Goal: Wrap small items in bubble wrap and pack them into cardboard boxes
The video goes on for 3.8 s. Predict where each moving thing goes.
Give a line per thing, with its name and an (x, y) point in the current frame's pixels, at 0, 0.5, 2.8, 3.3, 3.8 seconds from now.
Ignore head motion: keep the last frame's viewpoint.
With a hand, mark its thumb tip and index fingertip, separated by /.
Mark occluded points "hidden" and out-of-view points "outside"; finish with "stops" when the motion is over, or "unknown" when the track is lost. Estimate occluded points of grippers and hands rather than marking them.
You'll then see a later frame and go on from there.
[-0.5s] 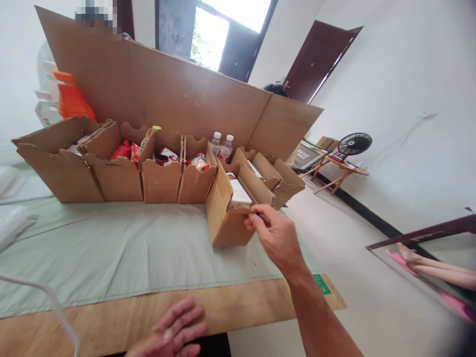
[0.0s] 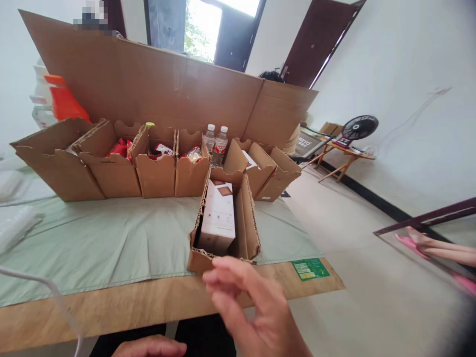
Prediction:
cardboard box holding a white carton: (223, 220) (216, 219) (237, 192) stops
bubble wrap sheet: hidden hidden outside outside (8, 201)
right hand: (230, 288)/(223, 267) (230, 238)/(221, 230) unknown

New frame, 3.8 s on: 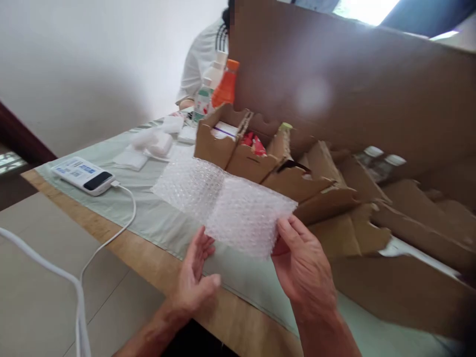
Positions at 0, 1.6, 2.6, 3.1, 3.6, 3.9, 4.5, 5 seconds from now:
bubble wrap sheet: (222, 201) (320, 323) (327, 328) outside (340, 351) (343, 332) (314, 304) (310, 303)
left hand: (216, 274)/(205, 234) (233, 264)/(225, 237) (244, 278)/(235, 257) (263, 242)/(260, 239) (246, 307)/(280, 308) (268, 352)/(287, 326) (268, 329)/(288, 303) (262, 308)/(267, 292)
right hand: (273, 217)/(266, 215) outside/(380, 355) (387, 356)/(372, 332) outside unknown

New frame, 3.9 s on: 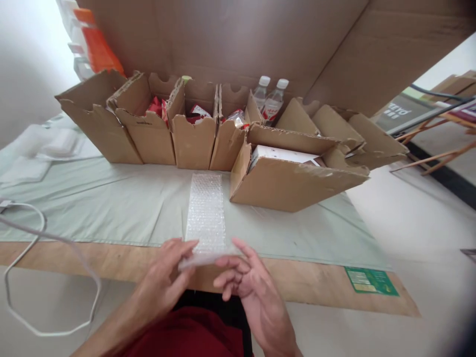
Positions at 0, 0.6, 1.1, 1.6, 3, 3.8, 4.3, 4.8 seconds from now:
bubble wrap sheet: (206, 223) (204, 217) (203, 218) (205, 229) (220, 256) (238, 261) (245, 264) (371, 231)
left hand: (185, 266)/(197, 242) (190, 252)/(193, 226) (187, 241)/(191, 228) (189, 241)/(193, 228) (209, 263)/(216, 246) (221, 258)/(223, 246) (232, 260)/(238, 246) (248, 201)/(236, 171)
right hand: (253, 270)/(232, 247) (214, 255)/(205, 248) (217, 256)/(207, 244) (220, 256)/(214, 240) (229, 276)/(229, 237) (270, 273)/(259, 240) (265, 259)/(253, 247) (416, 222)/(373, 209)

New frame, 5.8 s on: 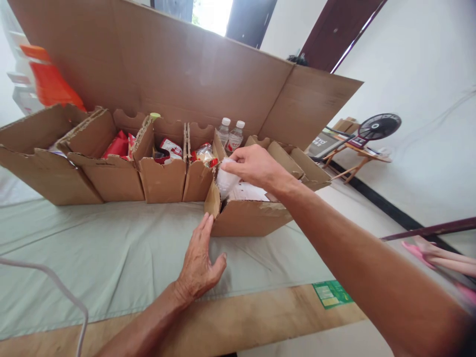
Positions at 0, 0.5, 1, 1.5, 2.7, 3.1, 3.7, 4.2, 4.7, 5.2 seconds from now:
cardboard box holding a white carton: (253, 206) (252, 207) (253, 208) (254, 208) (251, 206) (266, 217) (268, 245) (233, 232) (229, 218) (231, 211)
bubble wrap sheet: (228, 178) (228, 186) (223, 188) (222, 191) (224, 253) stops
left hand: (218, 253)/(212, 216) (217, 251)/(213, 216) (216, 250)/(212, 216) (215, 249)/(213, 215) (224, 237)/(202, 203) (233, 261)/(220, 223) (226, 300)/(208, 251) (221, 321)/(198, 277) (233, 309)/(209, 258) (243, 317)/(234, 268)
right hand: (225, 168)/(232, 174) (222, 183)/(231, 187) (220, 188)/(226, 189) (222, 184)/(221, 182) (284, 238)/(290, 218) (289, 254)/(294, 236) (315, 280)/(305, 253) (274, 235)/(272, 216) (271, 222)/(272, 204) (268, 218)/(255, 198)

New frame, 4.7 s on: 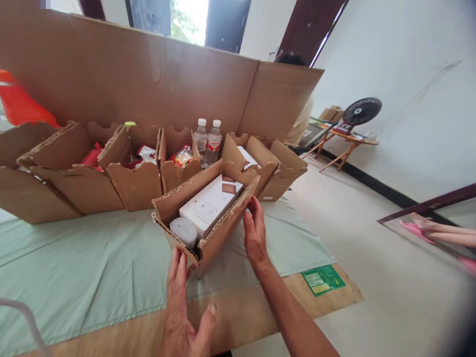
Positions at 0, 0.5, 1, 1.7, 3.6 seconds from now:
cardboard box holding a white carton: (207, 214) (209, 207) (218, 196) (217, 166) (217, 166)
cardboard box holding a red snack bag: (178, 159) (178, 159) (178, 159) (178, 159) (168, 249)
left hand: (213, 303)/(183, 255) (227, 311)/(212, 262) (242, 280)/(232, 241) (233, 249)/(231, 227) (141, 348)/(139, 318)
right hand: (247, 212)/(250, 196) (242, 208)/(233, 192) unknown

